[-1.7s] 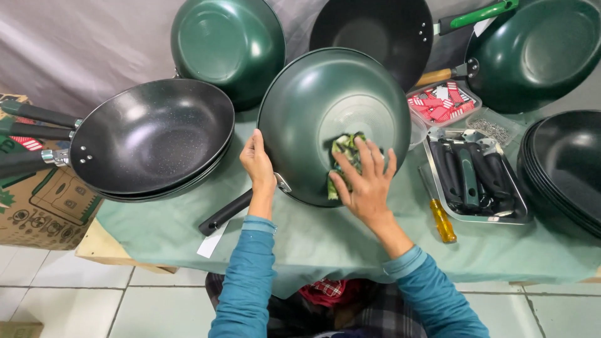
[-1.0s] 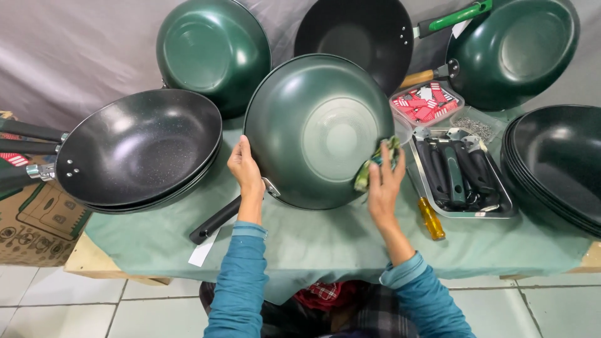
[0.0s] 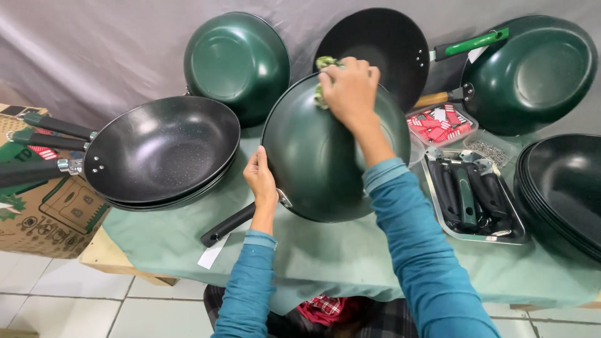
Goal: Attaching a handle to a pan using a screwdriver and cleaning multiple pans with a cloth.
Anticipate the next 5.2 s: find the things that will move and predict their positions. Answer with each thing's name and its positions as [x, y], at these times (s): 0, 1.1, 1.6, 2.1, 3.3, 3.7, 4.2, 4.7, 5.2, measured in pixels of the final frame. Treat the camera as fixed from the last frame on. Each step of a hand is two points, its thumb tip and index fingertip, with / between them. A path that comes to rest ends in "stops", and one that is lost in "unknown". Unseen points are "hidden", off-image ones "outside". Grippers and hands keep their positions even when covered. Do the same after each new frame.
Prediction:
green patterned cloth: [325, 77] [338, 179] [356, 172] [298, 118] [345, 160] [329, 184] [395, 117] [272, 133] [379, 84]
right hand: [323, 75]/[328, 72] [325, 193]/[326, 174] [344, 182]/[346, 164] [290, 128]/[290, 113] [331, 169]/[336, 151] [310, 200]/[310, 184] [389, 118]/[393, 104] [252, 149]/[255, 136] [380, 77]/[376, 73]

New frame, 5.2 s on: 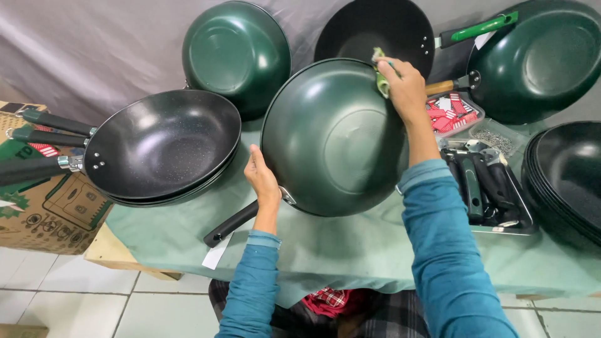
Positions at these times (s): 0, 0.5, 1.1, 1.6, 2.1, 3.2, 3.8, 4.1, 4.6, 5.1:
green wok with black interior and dark green handle: [335, 137] [339, 142] [338, 142] [335, 138] [342, 142] [402, 197] [366, 209] [354, 197] [351, 194] [349, 184]
green patterned cloth: [381, 73] [397, 191] [302, 158] [294, 165] [314, 71] [499, 166] [459, 232] [434, 234] [427, 236] [417, 233]
left hand: [252, 148]/[272, 155] [256, 149]/[264, 145] [255, 146]/[261, 142] [247, 151]/[267, 151] [251, 162]/[272, 172] [350, 195]/[339, 198] [333, 258]/[316, 246] [310, 250]/[303, 237] [288, 236]/[289, 219] [304, 236]/[307, 224]
right hand: [382, 65]/[379, 61] [397, 188]/[412, 174] [294, 173]/[288, 157] [290, 179]/[278, 171] [305, 78]/[310, 67] [498, 167]/[493, 158] [455, 234]/[454, 227] [423, 236]/[426, 228] [416, 237]/[419, 228] [405, 236]/[410, 226]

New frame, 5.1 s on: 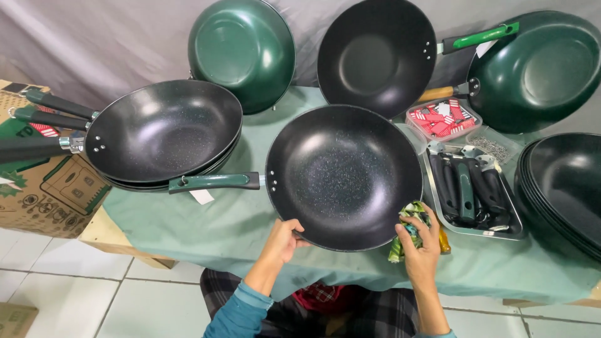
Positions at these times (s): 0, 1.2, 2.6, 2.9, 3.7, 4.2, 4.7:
green wok with black interior and dark green handle: [344, 178] [344, 145] stops
green patterned cloth: [408, 228] [386, 188] [298, 145] [334, 85] [286, 130] [359, 132] [313, 156]
left hand: [298, 228]/[301, 217] [293, 198]/[286, 185] stops
right hand: [396, 231]/[401, 222] [377, 186]/[382, 181] [306, 144]/[298, 141] [334, 93]/[342, 81] [287, 142]/[282, 118] [361, 142]/[354, 126] [320, 165]/[309, 158]

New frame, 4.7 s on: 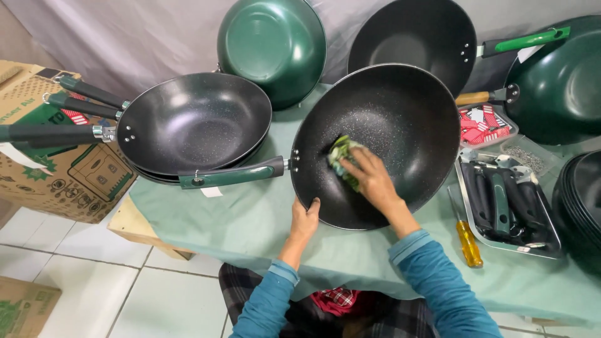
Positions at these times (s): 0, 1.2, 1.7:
green patterned cloth: [344, 160] [313, 150] [408, 168]
right hand: [350, 169]/[339, 161] [316, 161]/[311, 137] [415, 188]/[405, 168]

